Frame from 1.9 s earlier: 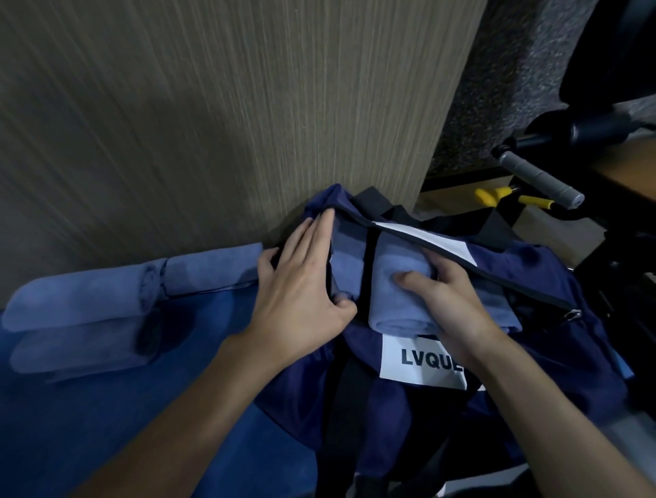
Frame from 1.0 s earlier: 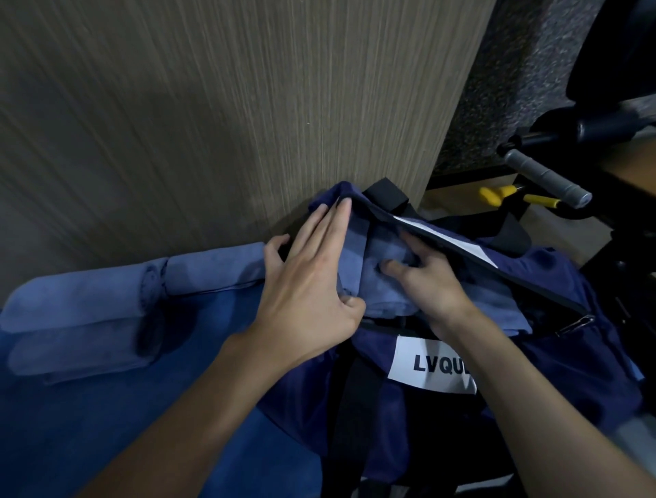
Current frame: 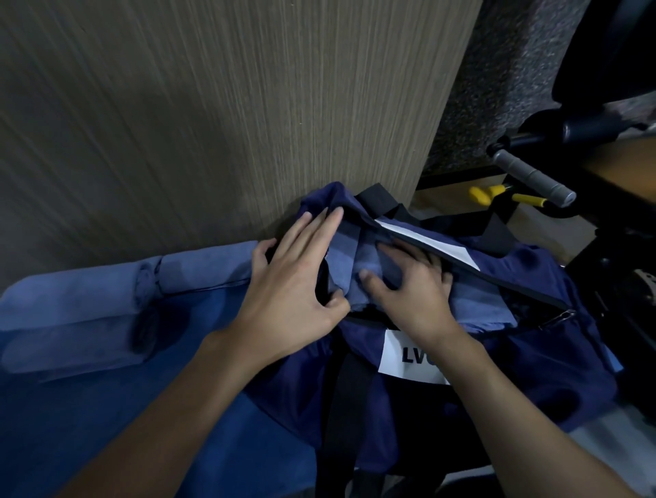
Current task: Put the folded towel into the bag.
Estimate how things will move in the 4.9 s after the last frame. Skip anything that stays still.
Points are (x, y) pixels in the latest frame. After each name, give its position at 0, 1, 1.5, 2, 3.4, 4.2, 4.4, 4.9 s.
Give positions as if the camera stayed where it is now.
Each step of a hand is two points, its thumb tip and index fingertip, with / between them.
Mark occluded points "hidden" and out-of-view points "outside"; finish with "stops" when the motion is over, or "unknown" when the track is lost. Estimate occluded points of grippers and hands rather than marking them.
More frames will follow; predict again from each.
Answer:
navy duffel bag: (441, 357) (333, 339) (333, 339) (333, 339) (414, 352) (409, 352) (406, 351) (400, 351)
rolled blue towel: (78, 294) (63, 294) (54, 284) (171, 287) (483, 286) (426, 277) stops
left hand: (340, 292)/(337, 206) (119, 304)/(113, 251) (115, 290)/(91, 256) (228, 232)/(196, 213) (431, 248)/(426, 191) (433, 212)/(429, 169) stops
right hand: (361, 268)/(377, 239) (155, 337)/(144, 314) (170, 337)/(150, 312) (200, 298)/(239, 216) (466, 283)/(484, 245) (417, 267)/(437, 236) (410, 268)/(433, 236) (411, 278)/(427, 244)

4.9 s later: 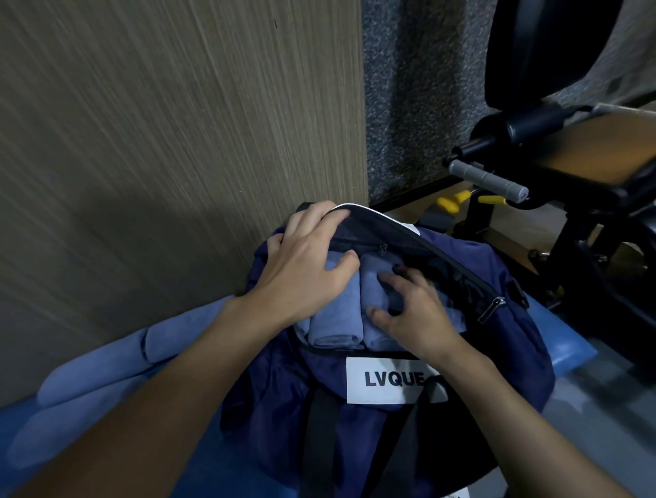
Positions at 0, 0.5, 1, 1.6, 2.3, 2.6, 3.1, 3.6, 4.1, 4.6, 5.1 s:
navy duffel bag: (390, 375) (393, 365) (428, 328) (428, 328) (428, 328) (428, 328) (380, 364) (372, 368) stops
rolled blue towel: (64, 424) (64, 424) (64, 424) (85, 430) (62, 442) (109, 388) (407, 328) (474, 351) (427, 289) (424, 294) (425, 295)
left hand: (352, 250)/(351, 210) (301, 273)/(313, 248) (81, 392)/(92, 360) (93, 422)/(101, 394) (82, 413)/(67, 394) (148, 347)/(132, 324) (368, 305)/(369, 288) (409, 271)/(410, 223) (401, 248)/(406, 196) (388, 242)/(412, 189) (434, 263)/(417, 194)
right hand: (367, 306)/(379, 271) (339, 308)/(345, 288) (122, 430)/(120, 408) (96, 428)/(93, 415) (70, 439)/(110, 359) (72, 421)/(106, 309) (417, 314)/(392, 280) (458, 346)/(454, 299) (433, 281)/(434, 244) (423, 276)/(428, 252) (412, 285)/(429, 260)

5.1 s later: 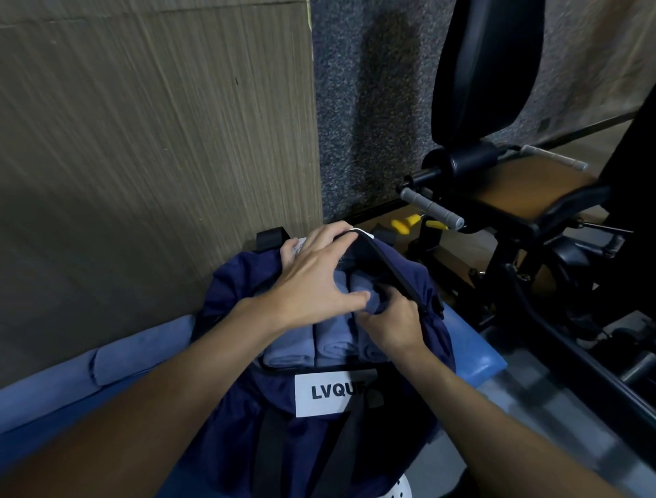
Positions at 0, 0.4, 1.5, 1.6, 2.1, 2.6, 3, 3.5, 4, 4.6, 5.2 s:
navy duffel bag: (323, 385) (328, 381) (327, 382) (328, 383) (330, 380) (331, 378) (328, 377) (358, 365) stops
rolled blue towel: (144, 349) (144, 349) (144, 349) (144, 349) (144, 349) (144, 349) (144, 349) (144, 349) (152, 345) (131, 376) (157, 349)
left hand: (370, 294)/(360, 232) (362, 288)/(354, 232) (364, 294)/(367, 240) (364, 295)/(368, 244) (352, 286)/(362, 246) (344, 297)/(359, 255) (287, 310)/(303, 290) (126, 357)/(147, 331) (144, 352)/(156, 334) (147, 356)/(128, 349) (162, 316)/(133, 309)
right hand: (357, 308)/(374, 285) (355, 326)/(376, 283) (365, 341)/(374, 292) (362, 348)/(372, 297) (366, 350)/(372, 295) (351, 336)/(368, 300) (346, 346)/(363, 312) (167, 374)/(178, 340) (126, 363)/(116, 340) (137, 361)/(126, 331) (162, 350)/(194, 280)

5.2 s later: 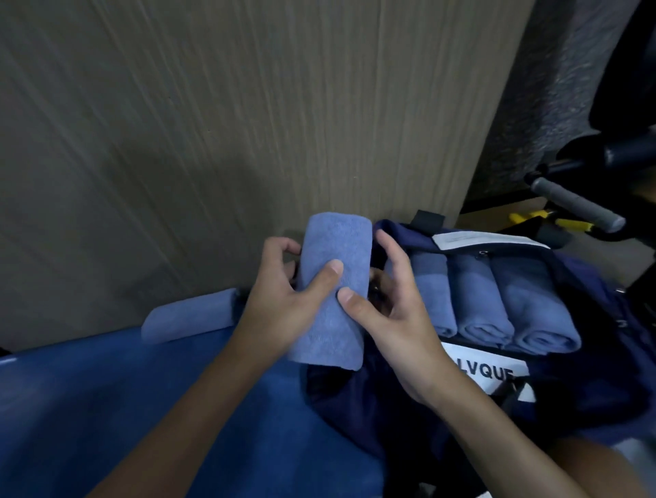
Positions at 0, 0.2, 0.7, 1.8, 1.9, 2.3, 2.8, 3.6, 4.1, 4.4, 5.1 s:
navy duffel bag: (482, 365) (482, 365) (461, 371) (458, 355) (459, 357) (458, 359) (452, 340) stops
rolled blue towel: (333, 291) (393, 302) (471, 332) (412, 269) (412, 270) (409, 274) (421, 287) stops
rolled blue towel: (192, 315) (192, 315) (192, 315) (192, 315) (192, 315) (192, 315) (192, 315) (210, 324) (214, 351) (221, 336) (440, 297)
left hand: (341, 260)/(308, 250) (386, 261)/(355, 268) (415, 268)/(400, 224) (398, 277)/(405, 191) (399, 281)/(405, 195) (393, 285)/(397, 206) (289, 287)/(289, 240) (203, 319)/(190, 313) (216, 342)/(202, 318) (214, 322)/(205, 308) (417, 275)/(401, 242)
right hand: (341, 292)/(373, 229) (395, 300)/(420, 240) (469, 313)/(470, 293) (396, 270)/(410, 231) (394, 280)/(411, 240) (393, 282)/(413, 246) (320, 285)/(319, 261) (230, 345)/(235, 318) (230, 348)/(241, 320) (206, 327)/(250, 291) (455, 280)/(466, 239)

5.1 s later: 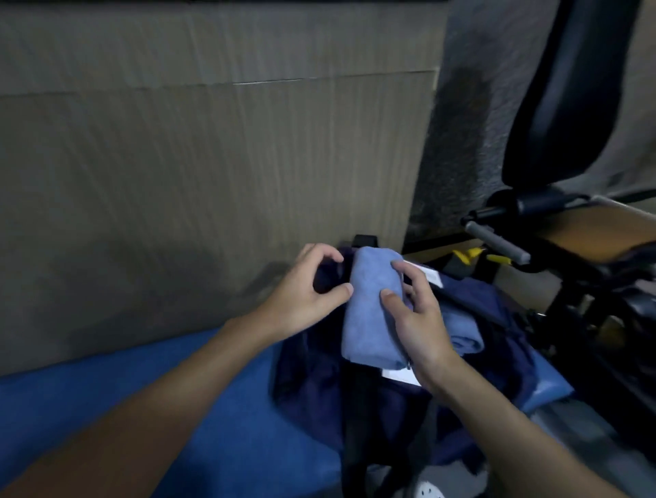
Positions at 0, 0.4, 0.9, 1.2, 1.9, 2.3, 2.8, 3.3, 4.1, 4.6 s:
navy duffel bag: (405, 375) (380, 366) (385, 369) (384, 368) (388, 373) (387, 372) (385, 370) (385, 359) (379, 356) (386, 344)
rolled blue towel: (374, 307) (449, 345) (430, 305) (419, 308) (425, 309) (427, 309) (456, 281) stops
left hand: (351, 287)/(344, 267) (397, 288)/(396, 277) (408, 258)/(402, 234) (403, 253)/(398, 234) (392, 278)/(392, 251) (378, 304)/(384, 275) (360, 347)/(357, 339) (355, 319)/(359, 317) (346, 308)/(350, 308) (397, 313)/(390, 303)
right hand: (381, 293)/(387, 265) (447, 323)/(442, 307) (428, 292)/(431, 269) (418, 290)/(418, 269) (406, 306)/(404, 283) (418, 304)/(418, 284) (462, 358)/(456, 340) (461, 369)/(445, 346) (455, 360)/(449, 339) (474, 304)/(486, 304)

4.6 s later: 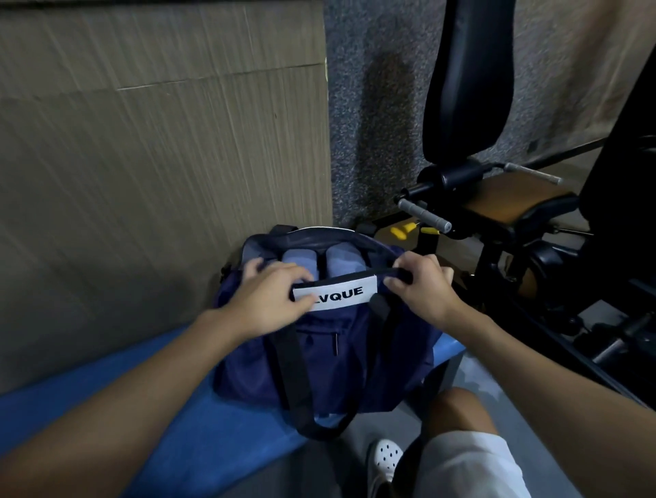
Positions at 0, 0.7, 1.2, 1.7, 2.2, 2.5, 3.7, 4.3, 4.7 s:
navy duffel bag: (330, 323) (331, 323) (339, 320) (345, 318) (344, 314) (341, 317) (334, 320) (330, 319) (327, 322)
left hand: (316, 293)/(312, 284) (366, 279)/(357, 286) (404, 281)/(402, 279) (436, 285)/(430, 278) (414, 268)/(406, 274) (391, 269)/(387, 275) (351, 263)/(344, 270) (342, 257)/(335, 267) (301, 264)/(298, 273)
right hand: (385, 275)/(394, 273) (416, 288)/(412, 267) (423, 286)/(426, 283) (435, 280)/(434, 280) (431, 283)/(440, 283) (434, 283)/(439, 276) (411, 279)/(409, 278) (360, 264)/(361, 265) (356, 269)/(360, 268)

